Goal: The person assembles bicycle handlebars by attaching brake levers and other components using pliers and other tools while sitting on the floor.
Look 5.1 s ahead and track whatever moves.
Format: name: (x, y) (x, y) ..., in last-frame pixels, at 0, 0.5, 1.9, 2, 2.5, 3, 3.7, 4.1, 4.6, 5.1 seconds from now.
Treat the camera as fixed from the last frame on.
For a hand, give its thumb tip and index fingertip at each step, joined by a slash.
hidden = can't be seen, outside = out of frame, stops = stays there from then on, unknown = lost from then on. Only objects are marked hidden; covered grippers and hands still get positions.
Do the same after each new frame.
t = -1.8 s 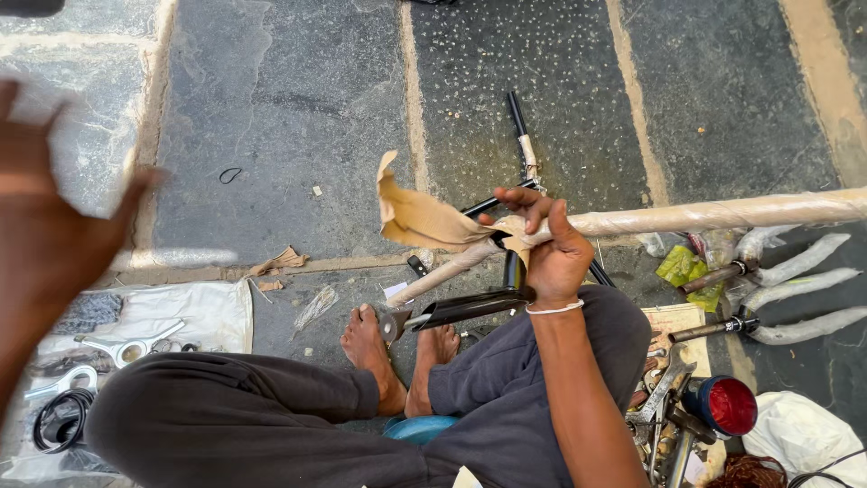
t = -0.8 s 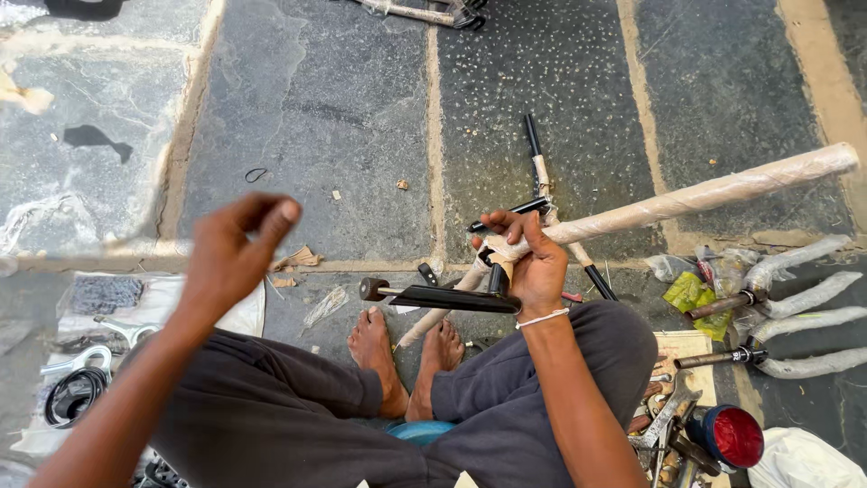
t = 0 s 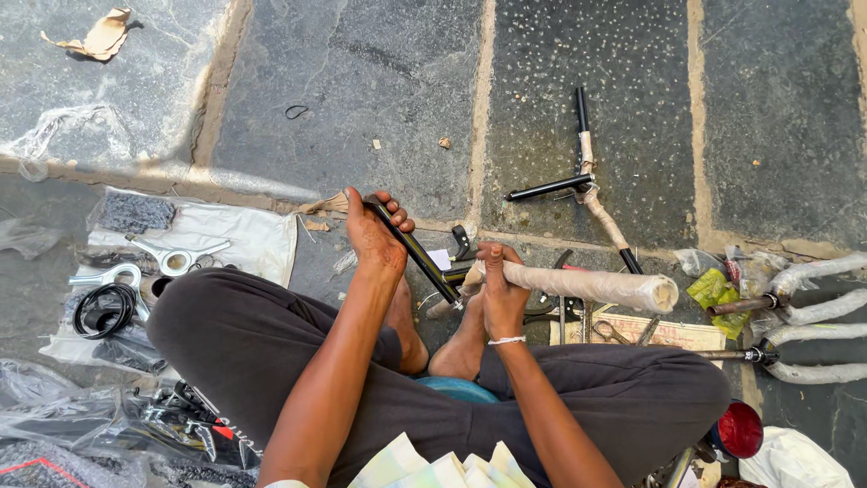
left hand: (345, 192)/(382, 200) (363, 198)/(380, 213) (348, 199)/(373, 214) (351, 200)/(376, 214) (349, 201)/(374, 217) (347, 200)/(373, 215) (347, 202)/(374, 217) (346, 202)/(373, 218) (343, 202)/(371, 216) (332, 203)/(362, 213)
right hand: (493, 251)/(479, 253) (461, 335)/(458, 310) (449, 329)/(455, 323) (460, 318)/(453, 326) (458, 320)/(448, 333) (460, 323)/(463, 320) (462, 326)/(459, 326) (461, 322)/(458, 327) (462, 324)/(466, 318) (465, 315)/(478, 301)

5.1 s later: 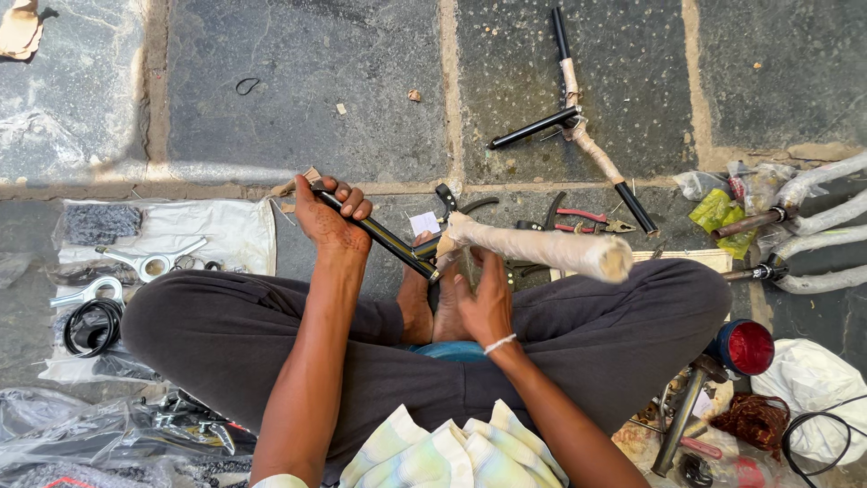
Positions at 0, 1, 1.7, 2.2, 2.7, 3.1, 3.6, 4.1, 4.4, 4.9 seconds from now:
paper-wrapped handlebar with black stem: (458, 228) (404, 189) (415, 190) (343, 174) (376, 194) (392, 212) (403, 212) (402, 214) (406, 218) (409, 218)
steel offset ring spanner: hidden hidden (559, 270) (559, 270) (546, 261) (531, 249) (441, 247) (439, 244) (448, 244) (446, 245)
left hand: (295, 183)/(328, 190) (377, 197)/(390, 186) (405, 215)/(399, 196) (355, 184)/(332, 172) (373, 206)/(383, 212) (387, 213)/(395, 217) (397, 220)/(402, 218) (424, 229)/(399, 211) (424, 221)/(409, 210) (420, 217)/(413, 213)
right hand: (453, 281)/(466, 265) (528, 281)/(546, 277) (546, 232)/(572, 216) (588, 199)/(588, 202) (541, 274)/(552, 266) (526, 230)/(523, 234) (416, 233)/(419, 232) (423, 231)/(423, 235) stops

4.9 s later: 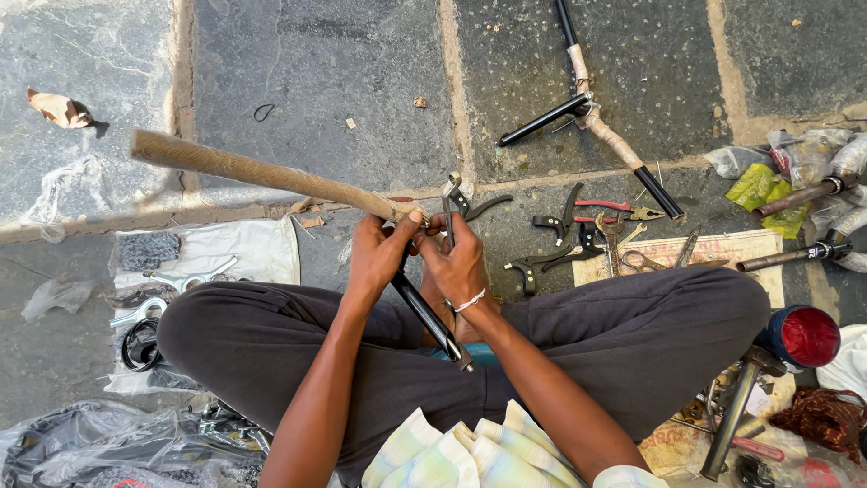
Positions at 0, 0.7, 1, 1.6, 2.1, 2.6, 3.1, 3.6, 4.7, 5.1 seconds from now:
paper-wrapped handlebar with black stem: (406, 214) (406, 217) (401, 219) (384, 223) (382, 215) (382, 212) (393, 214) (386, 212) (411, 210) (424, 216)
steel offset ring spanner: (448, 237) (455, 237) (455, 243) (438, 275) (436, 267) (432, 240) (433, 237) (440, 246) (454, 250) (509, 209)
left hand: (416, 213)/(411, 208) (421, 221)/(410, 208) (414, 214)/(413, 218) (397, 201)/(395, 218) (389, 192)/(395, 217) (358, 187)/(376, 210) (376, 194)/(385, 220) (365, 190)/(387, 206) (435, 242)/(406, 217) (421, 251)/(422, 217)
right hand: (424, 232)/(429, 226) (432, 225)/(429, 225) (433, 227)/(428, 229) (433, 261)/(423, 271) (425, 260)/(419, 269) (404, 232)/(412, 229) (415, 227)/(420, 234) (427, 235)/(429, 246) (447, 240)/(445, 261) (495, 224)/(511, 218)

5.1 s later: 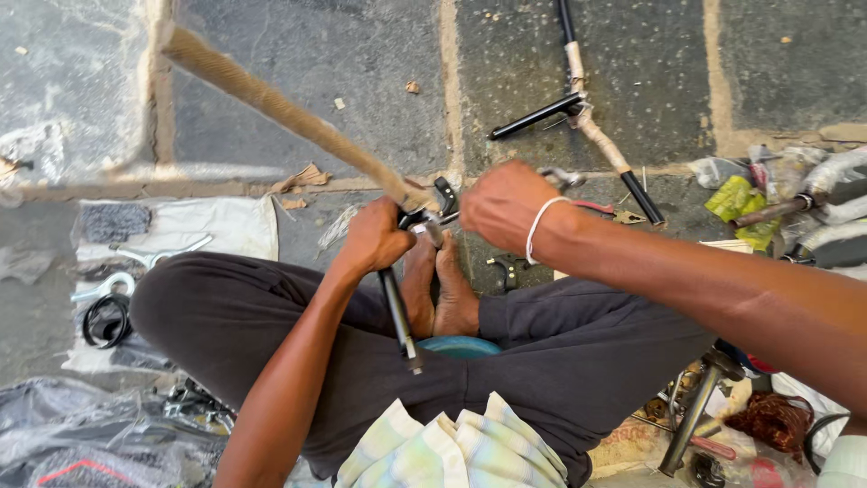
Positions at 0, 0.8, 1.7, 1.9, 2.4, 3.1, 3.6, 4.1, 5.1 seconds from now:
paper-wrapped handlebar with black stem: (416, 201) (405, 188) (420, 188) (417, 192) (414, 179) (387, 170) (401, 181) (425, 179) (385, 170)
steel offset ring spanner: (504, 199) (410, 259) (499, 178) (514, 242) (504, 251) (435, 237) (416, 255) (481, 170) (532, 222)
left hand: (411, 236)/(414, 201) (419, 179)/(415, 202) (435, 183)/(428, 200) (428, 181)/(422, 199) (428, 180)/(424, 180) (394, 157)/(396, 182) (416, 175)/(409, 185) (439, 187)/(435, 185) (366, 153)/(406, 175)
right hand: (489, 213)/(504, 208) (430, 242)/(408, 250) (490, 202)/(504, 191) (479, 232)/(498, 238) (500, 247)/(488, 262) (438, 231)/(425, 245) (423, 244)/(405, 256) (484, 199)/(494, 184) (509, 183)/(516, 203)

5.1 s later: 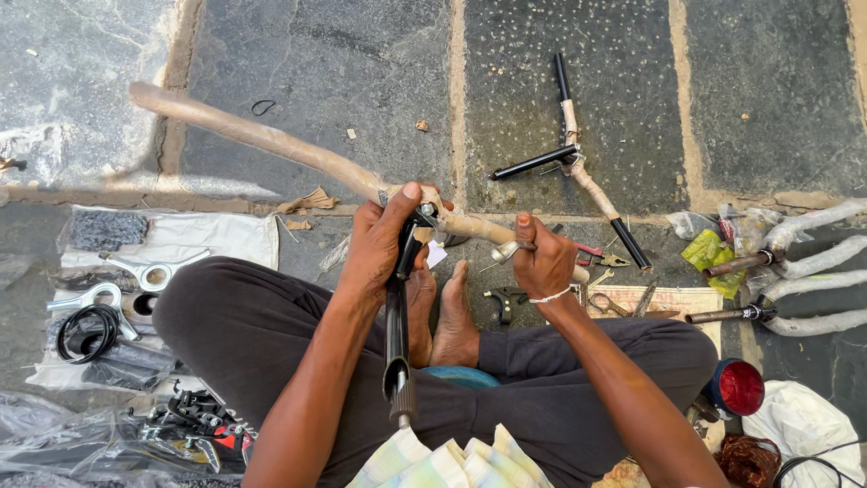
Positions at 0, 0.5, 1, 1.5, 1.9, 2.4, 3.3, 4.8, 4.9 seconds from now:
paper-wrapped handlebar with black stem: (413, 202) (417, 208) (429, 212) (429, 198) (433, 214) (407, 207) (389, 204) (448, 184) (457, 191)
steel offset ring spanner: (539, 260) (548, 239) (529, 186) (551, 220) (537, 194) (531, 268) (423, 228) (533, 312) (546, 326)
left hand: (414, 185)/(443, 207) (437, 204)/(431, 205) (452, 216)/(444, 217) (441, 198)/(434, 202) (451, 214)/(446, 214) (408, 193)/(412, 237) (389, 193)/(393, 210) (449, 214)/(435, 207) (456, 215)/(437, 199)
right hand: (522, 222)/(523, 242) (536, 235)/(536, 231) (497, 214)/(493, 207) (504, 249)/(525, 238) (487, 229)/(502, 218) (512, 259)/(513, 271) (402, 228)/(411, 232) (538, 271)/(528, 277) (555, 285)/(545, 289)

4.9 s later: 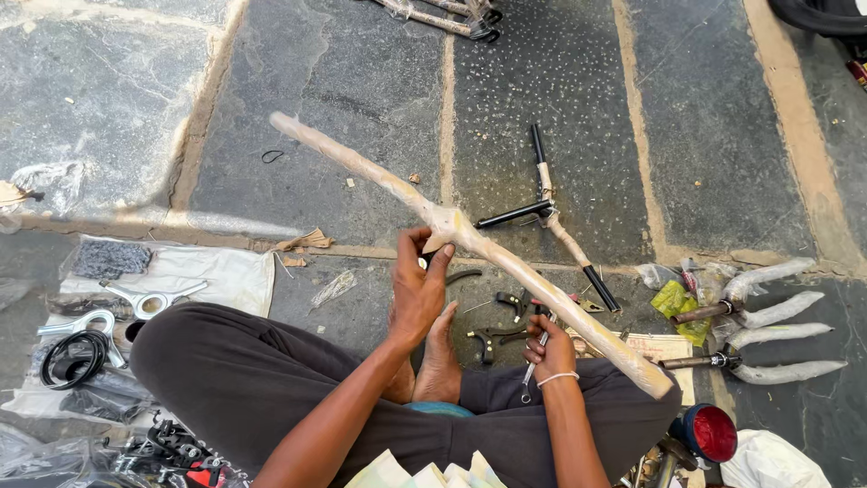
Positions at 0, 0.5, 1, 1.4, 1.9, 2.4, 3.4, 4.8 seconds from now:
paper-wrapped handlebar with black stem: (448, 225) (411, 218) (416, 231) (428, 244) (426, 247) (427, 238) (425, 229) (418, 255)
steel offset ring spanner: (535, 355) (532, 343) (653, 303) (557, 267) (550, 261) (549, 249) (560, 237) (491, 228)
left hand: (448, 246)/(430, 232) (418, 244)/(397, 233) (421, 248)/(409, 239) (426, 260)/(412, 249) (358, 238)/(347, 243) (360, 226)/(349, 238) (333, 235)/(335, 230) (429, 249)/(415, 264)
right hand: (542, 315)/(533, 318) (533, 310)/(520, 320) (636, 283)/(629, 293) (528, 246)/(546, 265) (524, 238)/(540, 263) (528, 240)/(539, 253) (526, 252)/(544, 247) (471, 265)/(463, 255)

